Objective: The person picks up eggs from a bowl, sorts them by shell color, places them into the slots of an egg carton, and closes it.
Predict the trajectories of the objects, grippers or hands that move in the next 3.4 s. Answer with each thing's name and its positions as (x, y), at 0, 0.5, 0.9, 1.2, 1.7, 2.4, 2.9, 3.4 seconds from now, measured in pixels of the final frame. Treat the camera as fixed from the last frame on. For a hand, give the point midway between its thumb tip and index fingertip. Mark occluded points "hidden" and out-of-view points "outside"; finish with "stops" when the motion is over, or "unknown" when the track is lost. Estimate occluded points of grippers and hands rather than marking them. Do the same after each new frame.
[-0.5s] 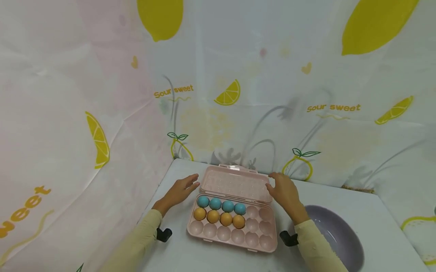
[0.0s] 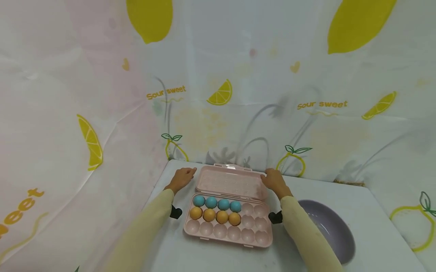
pink plastic egg carton: (229, 204) (229, 204) (229, 203) (229, 201) (230, 200) (229, 213) (228, 217) (228, 218)
left hand: (190, 173) (192, 173) (193, 174) (192, 169) (190, 161) (195, 189) (199, 213) (206, 227)
right hand: (261, 175) (262, 182) (261, 182) (262, 178) (270, 166) (267, 192) (261, 216) (244, 231)

